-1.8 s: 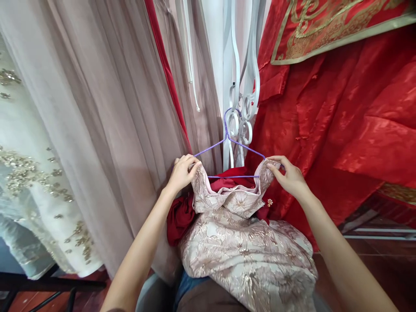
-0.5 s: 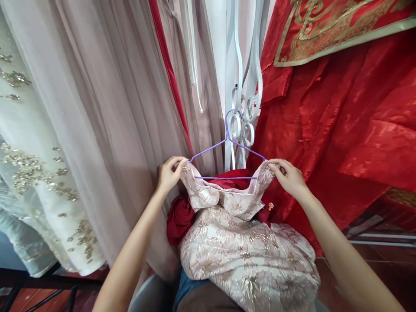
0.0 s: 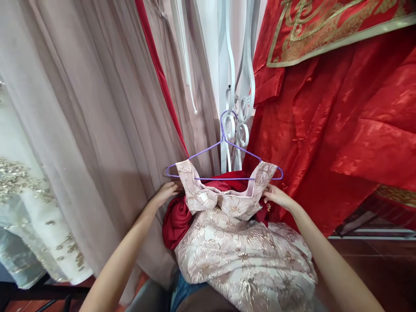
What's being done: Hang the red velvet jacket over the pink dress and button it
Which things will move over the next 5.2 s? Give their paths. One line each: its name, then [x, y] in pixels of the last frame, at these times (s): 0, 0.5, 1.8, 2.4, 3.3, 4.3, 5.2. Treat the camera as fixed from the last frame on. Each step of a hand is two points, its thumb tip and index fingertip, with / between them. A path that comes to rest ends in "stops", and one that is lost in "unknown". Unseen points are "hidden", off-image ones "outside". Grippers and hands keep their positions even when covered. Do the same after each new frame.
red velvet jacket: [177, 218] [177, 218] [228, 164] [227, 169] [227, 173] [228, 183] [226, 182]
left hand: [183, 182]/[183, 183] [188, 195]/[187, 194] [162, 142]/[163, 150] [196, 184]/[192, 180] [221, 187]/[221, 178] [221, 189]/[222, 182] [223, 187]/[225, 185]
right hand: [258, 189]/[256, 188] [251, 198]/[250, 195] [282, 131]/[291, 145] [235, 182]/[237, 188] [231, 187]/[230, 181] [231, 184]/[227, 183] [231, 184]/[226, 183]

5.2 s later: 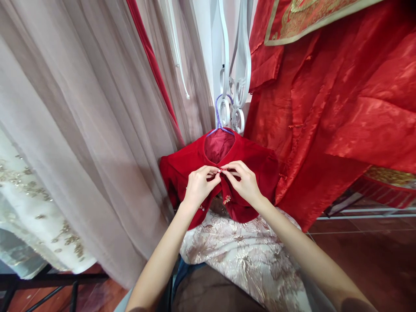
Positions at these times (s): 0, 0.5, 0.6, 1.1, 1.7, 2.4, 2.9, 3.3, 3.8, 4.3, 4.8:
red velvet jacket: [221, 169] [222, 169] [222, 169] [222, 168] [221, 176] stops
left hand: [219, 175]/[221, 173] [221, 175]/[223, 172] [221, 175]/[223, 172] [219, 173]/[220, 171] [212, 185]/[224, 189] [206, 198]/[199, 198] [194, 191]/[191, 191] [193, 189]/[193, 187] [196, 192]/[195, 188] [199, 196]/[193, 196] [204, 209]/[199, 208]
right hand: [226, 172]/[222, 170] [226, 171]/[222, 169] [226, 171]/[221, 169] [225, 173]/[223, 168] [225, 211]/[232, 201] [217, 208]/[219, 206] [211, 203]/[209, 198] [200, 190]/[198, 189] [198, 191]/[197, 186] [204, 194]/[203, 189] [209, 210]/[211, 206]

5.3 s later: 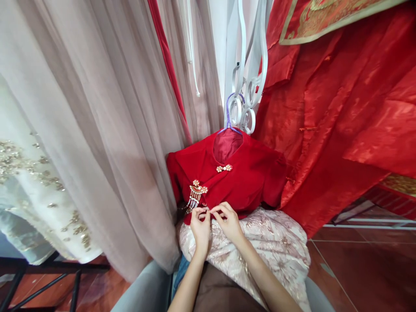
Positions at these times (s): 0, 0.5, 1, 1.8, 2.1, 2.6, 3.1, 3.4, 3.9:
left hand: [208, 211]/[204, 211] [205, 207]/[205, 206] [210, 210]/[207, 206] [213, 207]/[209, 205] [212, 205]/[207, 206] [155, 206]/[158, 205] [209, 211]/[212, 207] [208, 211]/[209, 208] [212, 211]/[210, 210]
right hand: [214, 211]/[211, 212] [213, 207]/[207, 202] [213, 207]/[208, 199] [215, 208]/[208, 198] [220, 206]/[216, 201] [280, 194]/[294, 190] [220, 213]/[217, 202] [217, 215]/[214, 205] [217, 214]/[214, 207]

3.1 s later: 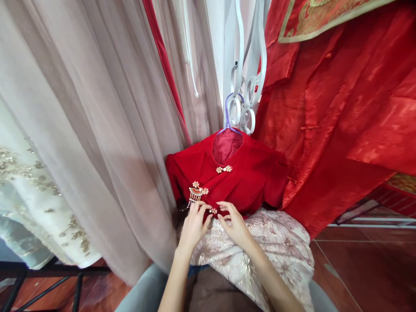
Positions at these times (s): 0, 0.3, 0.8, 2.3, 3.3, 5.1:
pink brocade dress: [244, 253] [244, 253] [244, 253] [244, 253] [244, 253] [240, 227]
left hand: [210, 213]/[213, 208] [209, 213]/[210, 209] [213, 213]/[211, 212] [202, 186]/[197, 185] [228, 167]/[233, 167] unknown
right hand: [221, 214]/[218, 203] [218, 216]/[215, 207] [218, 215]/[215, 209] [221, 219]/[218, 216] [227, 217]/[224, 214] [270, 152]/[269, 153]

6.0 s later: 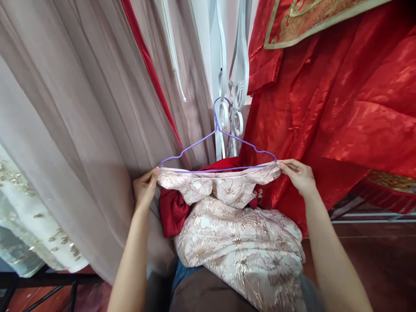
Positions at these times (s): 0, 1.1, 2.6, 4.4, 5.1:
pink brocade dress: [230, 228] [231, 230] [227, 228] [234, 249] [234, 249]
red velvet jacket: [174, 211] [174, 211] [174, 211] [174, 209] [222, 173]
left hand: [159, 170]/[160, 168] [182, 153]/[183, 158] [151, 172]/[156, 171] [183, 184]/[182, 183] [174, 154]/[173, 153]
right hand: [278, 165]/[278, 164] [285, 165]/[286, 165] [254, 154]/[252, 156] unknown

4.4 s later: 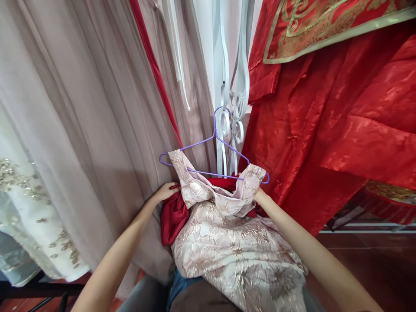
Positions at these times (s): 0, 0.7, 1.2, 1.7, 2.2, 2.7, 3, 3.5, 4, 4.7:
red velvet jacket: [174, 215] [223, 179] [221, 165] [220, 167] [221, 177] stops
left hand: [184, 189]/[182, 188] [176, 159]/[175, 159] [175, 153]/[176, 153] [166, 163]/[167, 158] [209, 179]/[209, 170] [214, 186]/[213, 172] [212, 178]/[211, 172] [211, 182]/[212, 180] [215, 184]/[214, 183] [213, 183]/[213, 186]

